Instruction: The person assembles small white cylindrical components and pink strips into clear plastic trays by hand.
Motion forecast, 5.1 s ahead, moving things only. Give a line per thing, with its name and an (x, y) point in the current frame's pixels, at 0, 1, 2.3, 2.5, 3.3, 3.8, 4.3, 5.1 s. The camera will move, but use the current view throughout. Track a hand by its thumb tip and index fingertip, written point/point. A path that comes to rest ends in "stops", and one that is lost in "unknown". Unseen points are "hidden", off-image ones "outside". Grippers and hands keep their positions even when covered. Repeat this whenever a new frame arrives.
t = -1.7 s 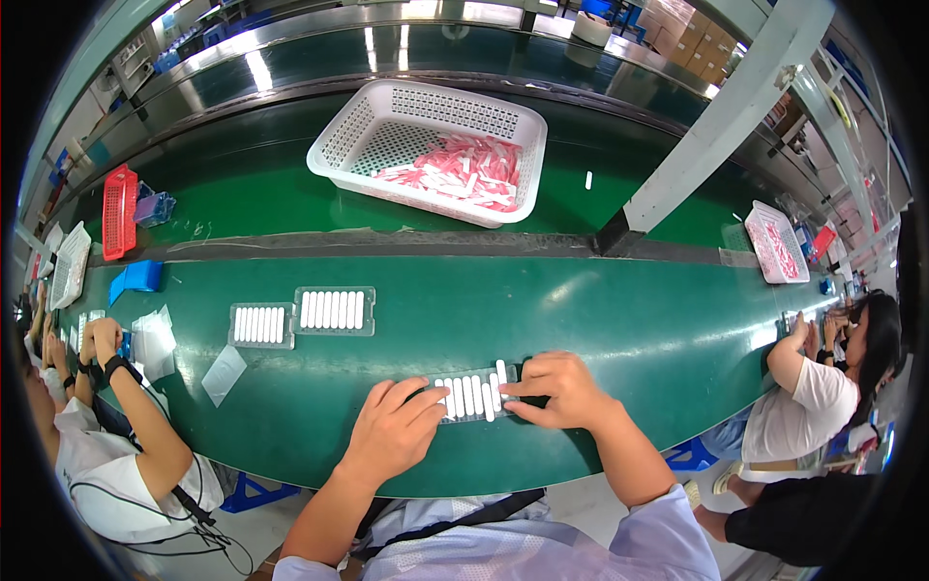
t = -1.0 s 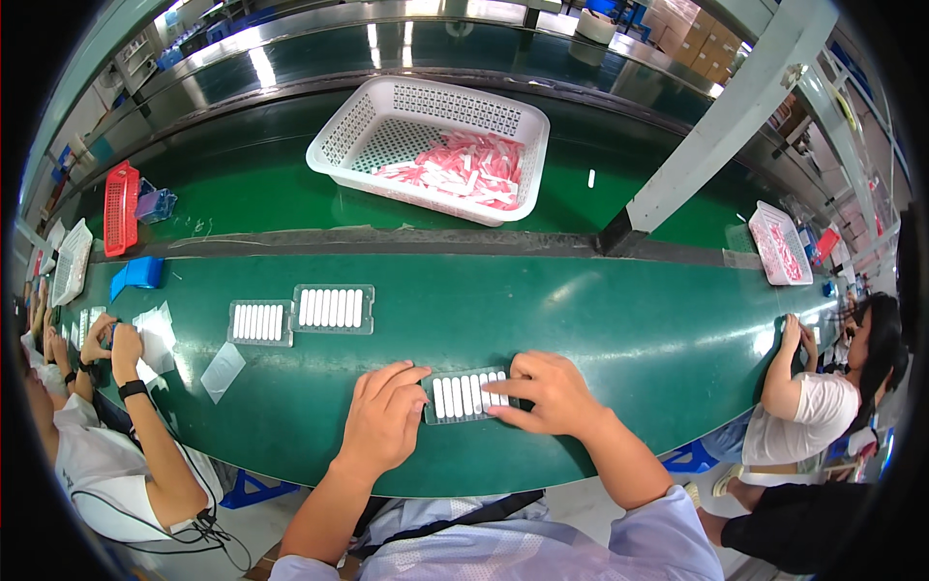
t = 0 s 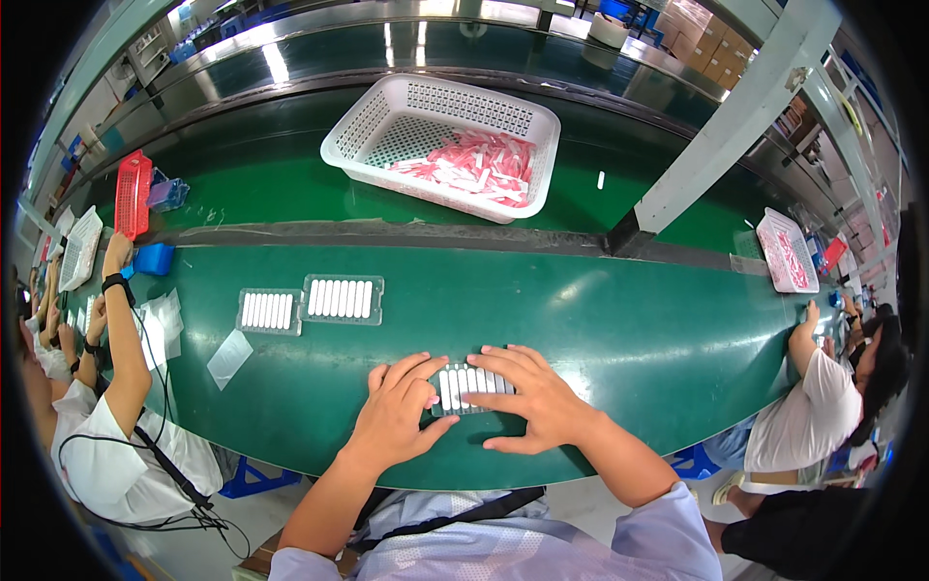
clear plastic tray filled with white pieces: (472, 388) (431, 307) (379, 298) stops
clear grooved plastic tray: hidden hidden (245, 371) (320, 384) (473, 374) stops
small white and pink strip: (434, 399) (416, 393) (290, 418) (300, 414) (344, 395) (341, 400) (344, 412) (340, 402)
left hand: (454, 420)/(433, 401) (440, 401)/(414, 398) (302, 427)/(291, 423) (378, 453)/(374, 438) (346, 409)/(346, 397) (322, 419)/(334, 406) (337, 426)/(349, 417) (355, 433)/(342, 410)
right hand: (490, 440)/(469, 398) (454, 336)/(442, 279) (460, 290)/(468, 270) (463, 289)/(470, 271) (465, 294)/(473, 274) stops

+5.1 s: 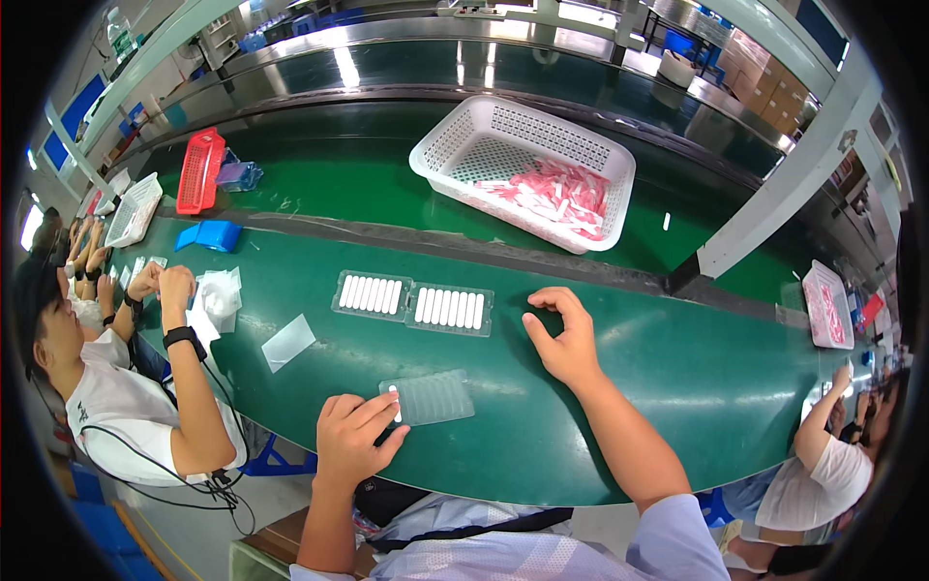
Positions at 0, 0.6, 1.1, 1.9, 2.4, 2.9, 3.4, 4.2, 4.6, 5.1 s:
small white and pink strip: (395, 404) (507, 387) stops
bunch of pink and white strips: hidden hidden hidden hidden hidden hidden hidden (566, 186) (574, 161) (574, 177)
left hand: (404, 435)/(396, 411) (510, 396)/(520, 345) (552, 239)/(559, 186) (555, 208)/(565, 182) (548, 221)/(545, 191) (555, 227)/(564, 206) (569, 204)/(564, 198) (566, 201)/(560, 187) (589, 175)/(570, 174) (594, 186)/(577, 189)
right hand: (530, 318)/(538, 302) (595, 280)/(603, 279) (594, 276)/(598, 277) (583, 277)/(591, 276) (580, 276)/(587, 276) (578, 278)/(585, 279) stops

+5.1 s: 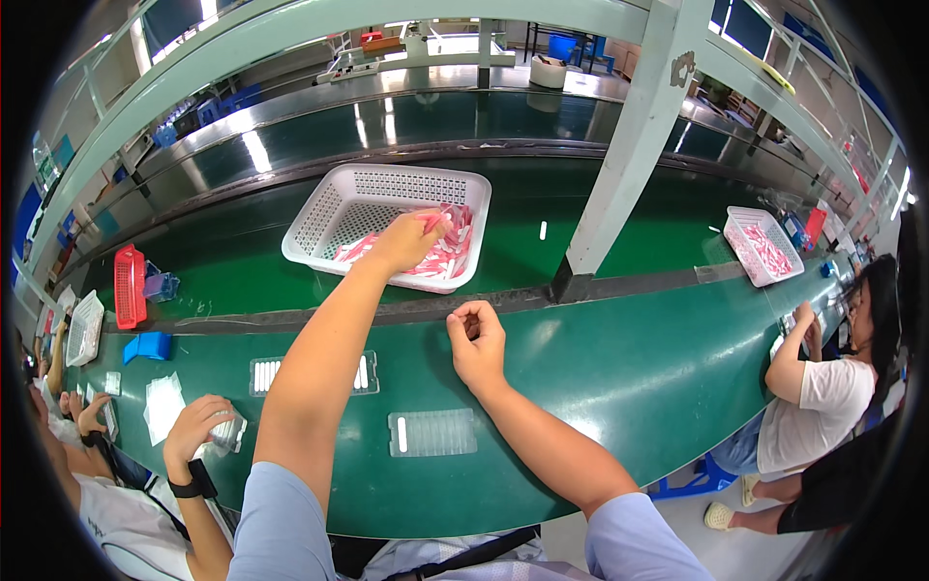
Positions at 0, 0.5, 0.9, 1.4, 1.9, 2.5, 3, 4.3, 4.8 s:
left hand: (451, 224)/(440, 230) (414, 282)/(403, 231) (419, 281)/(414, 253) (378, 280)/(373, 265) (385, 261)/(392, 237) (407, 281)/(419, 255) (434, 265)/(427, 259) (433, 285)/(435, 253) (435, 278)/(427, 260)

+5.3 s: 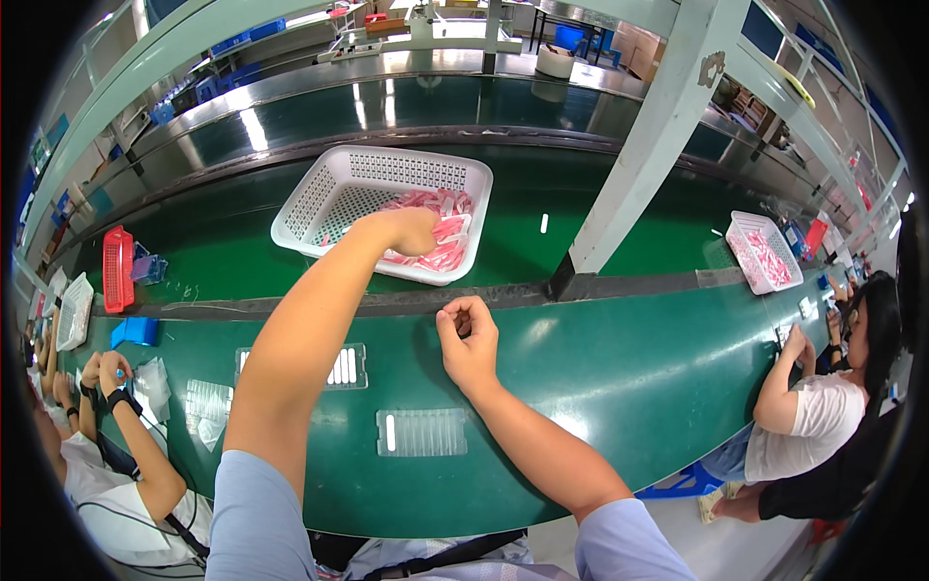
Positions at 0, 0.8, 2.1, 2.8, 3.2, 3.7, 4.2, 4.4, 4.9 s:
bunch of pink and white strips: hidden (421, 181) (350, 434) (331, 436) (336, 439) (330, 421) (363, 469) (357, 468) (350, 456)
left hand: (428, 251)/(432, 239) (447, 192)/(436, 211) (388, 433)/(384, 439) (359, 437)/(363, 425) (356, 412)/(367, 414) (362, 422)/(368, 415) (373, 434)/(380, 431) (362, 434)/(376, 426) (380, 426)/(387, 410)
right hand: (442, 314)/(449, 314) (442, 314)/(449, 314) (361, 421)/(353, 425) (348, 464)/(320, 413) (355, 462)/(316, 411) (358, 460)/(320, 409) (362, 471)/(323, 428) (358, 470)/(320, 431) (355, 467)/(328, 438)

